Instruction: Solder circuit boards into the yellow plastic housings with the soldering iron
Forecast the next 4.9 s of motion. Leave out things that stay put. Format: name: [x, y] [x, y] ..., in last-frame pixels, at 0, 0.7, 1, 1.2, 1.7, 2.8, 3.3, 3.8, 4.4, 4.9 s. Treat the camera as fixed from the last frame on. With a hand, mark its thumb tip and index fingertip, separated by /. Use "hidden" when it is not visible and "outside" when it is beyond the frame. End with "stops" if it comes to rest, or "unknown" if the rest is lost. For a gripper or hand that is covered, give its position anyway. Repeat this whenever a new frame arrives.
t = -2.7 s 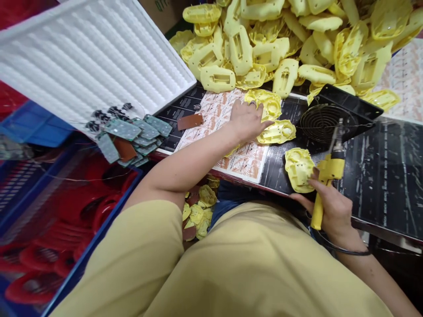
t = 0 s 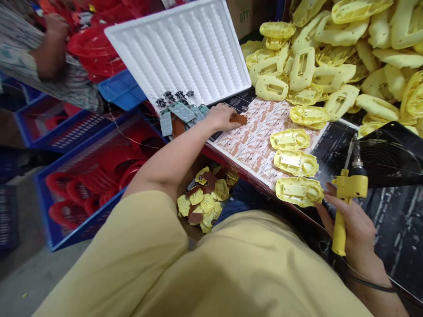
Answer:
yellow soldering iron: [350, 186] [342, 181] [341, 182] [345, 186] [331, 180] [407, 236] [359, 237] [334, 230] [338, 230] [349, 230]
yellow plastic housing: [299, 191] [297, 190] [297, 190] [297, 191] [296, 183] [302, 188] stops
green and brown circuit board: [239, 119] [247, 144] [247, 145] [246, 147] hidden [261, 173] stops
left hand: [239, 125]/[236, 116] [237, 151]/[241, 150] [241, 145]/[250, 140] [254, 140]/[257, 142] [291, 145]/[287, 146] [293, 183]/[292, 186] stops
right hand: [317, 202]/[322, 196] [313, 199]/[314, 189] [314, 199]/[314, 189] [315, 201]/[317, 195] [302, 198]/[306, 195] outside [367, 250]/[377, 242] [337, 243]/[338, 245] [343, 246]/[343, 248] unknown

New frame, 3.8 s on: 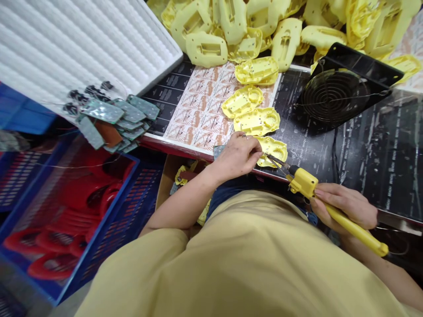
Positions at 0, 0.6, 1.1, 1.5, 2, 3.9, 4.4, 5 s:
yellow soldering iron: [303, 183] [306, 182] [314, 178] [322, 175] [316, 171] [303, 116] [279, 104] [275, 106]
green and brown circuit board: [219, 151] [220, 150] [219, 149] [219, 149] [218, 149] [228, 151] [231, 155] [231, 155]
left hand: [257, 153]/[258, 156] [259, 153]/[259, 157] [259, 153]/[259, 156] [259, 153]/[258, 156] [260, 148]/[259, 151] [265, 152]/[268, 151] [133, 90]/[126, 89] [121, 21]/[127, 33]

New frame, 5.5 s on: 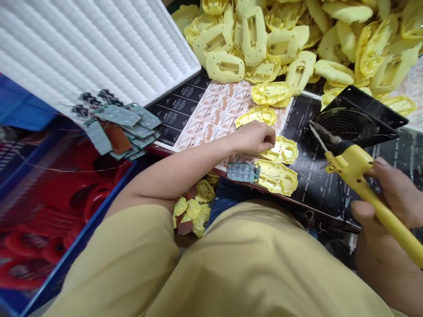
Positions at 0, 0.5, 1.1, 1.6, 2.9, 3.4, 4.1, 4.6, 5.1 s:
yellow soldering iron: [352, 165] [320, 177] [325, 174] [331, 171] [321, 167] [320, 165] [343, 169] [356, 181] [330, 168]
yellow plastic housing: [276, 177] [276, 177] [276, 177] [276, 177] [276, 177] [276, 177] [279, 178] [231, 201] hidden
yellow plastic housing: [279, 150] [279, 150] [279, 150] [279, 150] [279, 150] [279, 150] [280, 150] [228, 167] hidden
yellow plastic housing: [256, 116] [256, 116] [256, 116] [256, 116] [256, 116] [256, 116] [256, 116] [256, 116] [264, 122]
left hand: [267, 145]/[272, 148] [269, 147]/[271, 151] [268, 147]/[271, 151] [264, 130]/[268, 130] [270, 145]/[269, 147] [270, 146]/[270, 148] [277, 157]/[280, 139] [230, 209]/[244, 177] [258, 142]/[261, 127]
right hand: [344, 191]/[367, 164] [321, 189]/[328, 190] [324, 186]/[331, 191] [330, 184]/[351, 167] [326, 179]/[332, 171] [324, 178]/[329, 173] [341, 183]/[373, 169] [357, 193]/[379, 186] unknown

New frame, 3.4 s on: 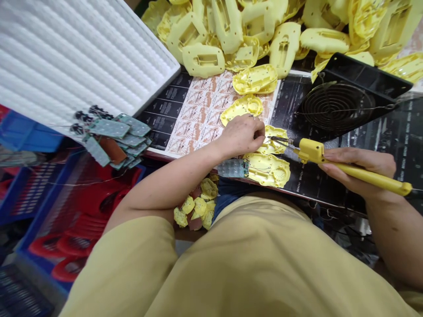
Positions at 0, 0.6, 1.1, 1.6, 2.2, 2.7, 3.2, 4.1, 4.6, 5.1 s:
yellow soldering iron: [311, 151] [336, 153] [351, 166] [322, 154] [297, 143] [296, 142] [291, 144] [303, 139] [304, 138] [296, 142]
yellow plastic housing: [268, 170] [269, 171] [225, 197] hidden hidden hidden hidden hidden hidden hidden
yellow plastic housing: [270, 140] [270, 140] [218, 165] hidden hidden hidden hidden hidden hidden hidden
yellow plastic housing: [242, 109] [242, 109] [242, 109] [250, 112] [271, 156] [266, 160] [263, 162] [273, 163] [274, 158] [270, 158]
yellow plastic housing: [254, 78] [254, 78] [254, 78] [254, 78] [255, 85] [247, 115] [269, 130] stops
yellow plastic housing: [265, 88] [265, 88] [265, 88] [265, 88] [265, 88] [265, 88] [257, 84] [253, 109] stops
left hand: [259, 138]/[260, 139] [267, 148]/[270, 128] [224, 206]/[236, 173] [247, 134]/[249, 118] [240, 104]/[255, 93] [241, 119]/[249, 109] [250, 92]/[250, 90] [194, 113]/[205, 110] [60, 99]/[78, 116] [79, 39]/[119, 51]
right hand: [317, 166]/[321, 159] [336, 169]/[368, 151] [353, 179]/[377, 169] unknown

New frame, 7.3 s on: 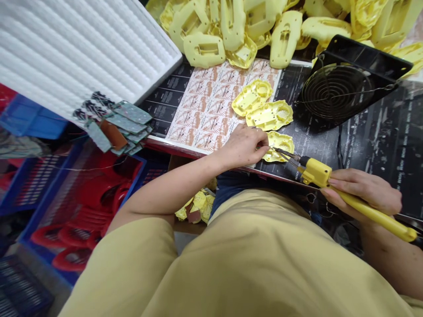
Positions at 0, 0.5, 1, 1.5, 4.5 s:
yellow soldering iron: [317, 173] [329, 168] [299, 142] [345, 175] [306, 75]
left hand: [265, 147]/[262, 150] [265, 147]/[262, 150] [267, 145]/[266, 147] [267, 146]/[265, 150] [214, 83]/[207, 96]
right hand: [314, 187]/[325, 189] [326, 185]/[354, 172] [286, 164]/[281, 163] [342, 187]/[362, 168] [259, 146]/[278, 113]

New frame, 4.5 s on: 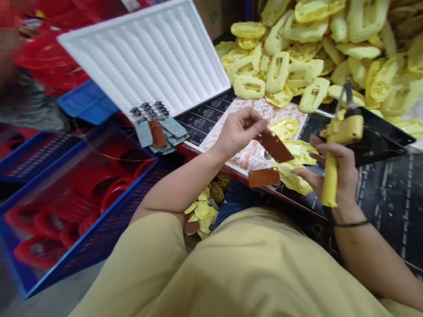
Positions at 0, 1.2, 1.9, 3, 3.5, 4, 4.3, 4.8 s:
yellow soldering iron: [344, 130] [331, 152] [335, 157] [377, 198] [334, 193] [340, 195] [346, 192] [341, 188]
green and brown circuit board: [274, 145] [302, 173] [299, 161] [266, 168] stops
left hand: [277, 121]/[260, 126] [291, 167]/[295, 170] [313, 119]/[296, 129] [294, 159]/[295, 162] stops
right hand: [291, 172]/[315, 150] [310, 177]/[306, 171] [304, 182]/[314, 174] [369, 217]/[395, 199] [329, 204]/[339, 206] [333, 210]/[346, 209] [341, 204]/[364, 191] [338, 201]/[351, 203]

